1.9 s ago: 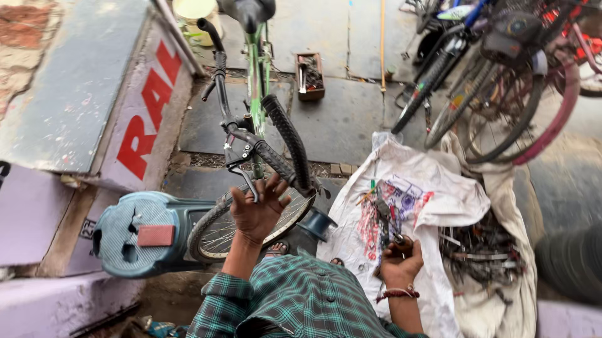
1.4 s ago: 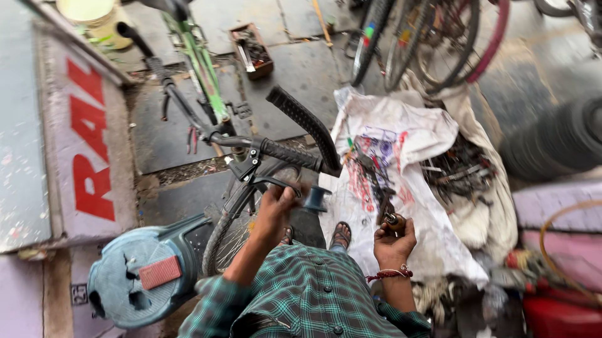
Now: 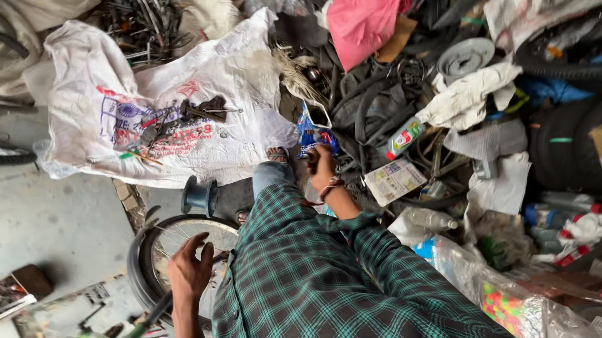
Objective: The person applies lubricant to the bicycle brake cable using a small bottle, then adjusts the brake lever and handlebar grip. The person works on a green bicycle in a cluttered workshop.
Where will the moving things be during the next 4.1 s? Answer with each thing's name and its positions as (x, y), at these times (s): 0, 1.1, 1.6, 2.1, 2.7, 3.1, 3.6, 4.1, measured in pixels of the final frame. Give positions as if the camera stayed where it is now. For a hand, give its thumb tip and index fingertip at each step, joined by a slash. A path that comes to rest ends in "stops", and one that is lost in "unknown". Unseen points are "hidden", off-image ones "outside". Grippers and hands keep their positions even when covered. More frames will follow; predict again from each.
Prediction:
dark brown rag: (213, 108) (213, 108) (213, 108) (213, 108) (213, 108) (213, 108) (206, 103) (234, 97)
left hand: (213, 238)/(208, 226) (243, 242)/(237, 240) (319, 248)/(315, 251) (305, 248)/(301, 249) (286, 267)/(284, 271) (254, 184)/(254, 189) (265, 174)/(268, 180) (238, 170)/(242, 177)
right hand: (316, 127)/(311, 139) (313, 93)/(322, 92) (263, 120)/(262, 111) (233, 105)/(235, 111) (240, 115)/(243, 107) (201, 92)/(203, 80) (178, 97)/(186, 95) (207, 95)/(216, 93)

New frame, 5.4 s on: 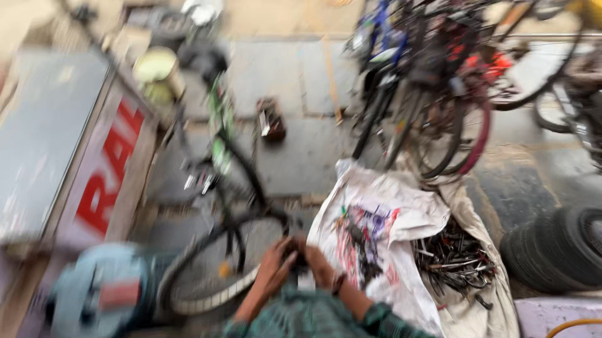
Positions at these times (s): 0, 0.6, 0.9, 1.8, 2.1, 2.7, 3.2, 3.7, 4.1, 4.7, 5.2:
green bicycle: (224, 160) (224, 160) (224, 160) (222, 146) (223, 147) (223, 147) (223, 148) (228, 152) (226, 153) (226, 156) (230, 157)
dark brown rag: (297, 250) (297, 237) (289, 155) (257, 158) (248, 174) (253, 165) hidden hidden hidden (321, 180) (332, 179)
left hand: (303, 244)/(296, 222) (294, 235)/(293, 222) (300, 247)/(298, 236) (308, 194)/(308, 195) (314, 195)/(312, 195) (320, 193)/(317, 192) (322, 190)/(322, 187) (340, 194)/(341, 187) (313, 220)/(315, 201) (319, 189)/(309, 154) (310, 176)/(319, 147)
right hand: (292, 223)/(275, 237) (289, 228)/(285, 219) (267, 151)/(262, 143) (223, 151)/(219, 151) (239, 181)/(241, 179) (241, 175)/(239, 174) (248, 194)/(244, 189) (306, 110)/(295, 122) (307, 151)/(319, 151) (311, 150)/(315, 150) (316, 145)/(326, 145)

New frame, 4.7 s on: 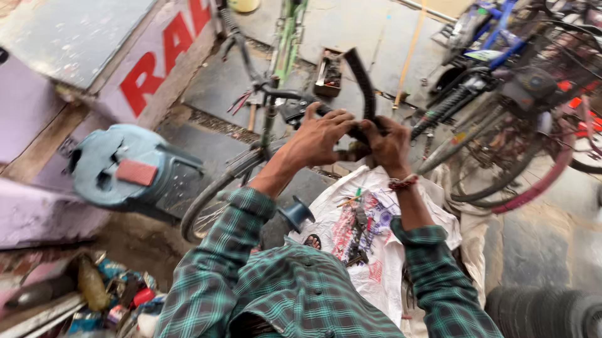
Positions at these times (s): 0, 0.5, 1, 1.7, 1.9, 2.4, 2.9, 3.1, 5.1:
green bicycle: (275, 89) (273, 96) (280, 166) (286, 100) (290, 92) (292, 97) (304, 79) (293, 89) hidden
dark brown rag: (357, 152) (372, 154) (354, 160) (323, 161) (320, 157) (322, 156) hidden hidden (310, 127)
left hand: (352, 160)/(359, 121) (350, 144)/(373, 118) (331, 145)/(348, 127) (296, 171)/(331, 124) (310, 159)/(317, 133) (273, 170)/(314, 128) (317, 169)/(329, 150) (311, 177)/(320, 169) unknown
right hand: (364, 117)/(367, 120) (372, 115)/(380, 120) (357, 120)/(364, 127) (330, 131)/(331, 130) (329, 126)/(332, 128) (325, 132)/(325, 134) (336, 156)/(333, 148) (356, 152)/(345, 151) (259, 167)/(253, 167)

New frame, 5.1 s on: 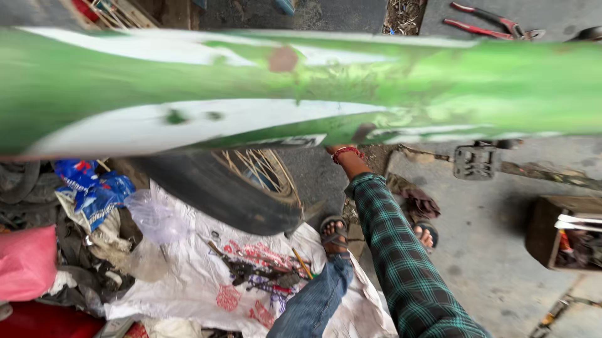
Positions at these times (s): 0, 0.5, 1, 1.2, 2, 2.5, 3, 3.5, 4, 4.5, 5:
small metal hex key: hidden hidden (404, 287) outside outside hidden hidden hidden hidden hidden hidden
right hand: (316, 119)/(320, 105) (317, 127)/(318, 116) (379, 259)/(380, 251) (412, 335)/(405, 322) outside outside outside outside outside outside outside

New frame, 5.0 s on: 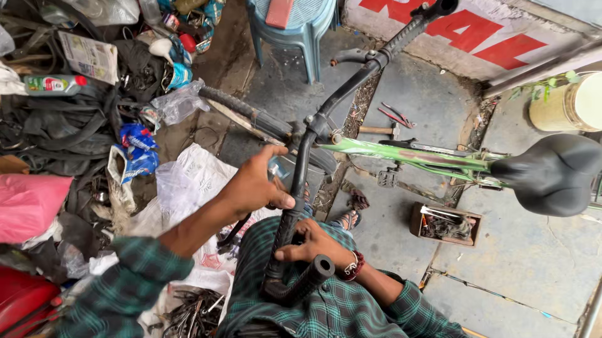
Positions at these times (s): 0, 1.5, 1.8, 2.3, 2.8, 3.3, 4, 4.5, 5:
left hand: (286, 204)/(286, 154) (311, 200)/(284, 142) (309, 208)/(291, 190) (304, 213)/(292, 198) (306, 200)/(291, 195) (309, 203)/(299, 193) (321, 182)/(296, 177) (330, 189)/(302, 169) (255, 155)/(288, 129)
right hand: (280, 258)/(295, 241) (283, 258)/(282, 246) (270, 267)/(263, 242) (265, 271)/(258, 239) (260, 270)/(259, 243) (273, 263)/(268, 245) (284, 236)/(283, 216) (292, 241)/(296, 216) (315, 228)/(322, 217)

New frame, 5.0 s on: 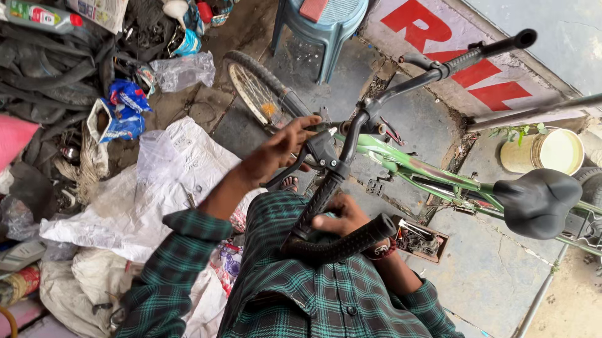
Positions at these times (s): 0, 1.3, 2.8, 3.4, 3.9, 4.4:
green bicycle: (390, 158) (388, 136) (362, 134) (369, 139) (376, 143) (374, 142)
left hand: (293, 133)/(316, 117) (359, 154)/(360, 118) (328, 186)/(303, 188) (329, 173)/(306, 177) (351, 140)/(309, 156) (350, 141)/(319, 152)
right hand: (318, 219)/(322, 211) (408, 124)/(405, 137) (396, 114)/(399, 121) (364, 132)/(358, 132) (342, 134)/(333, 148) (341, 124)/(329, 140)

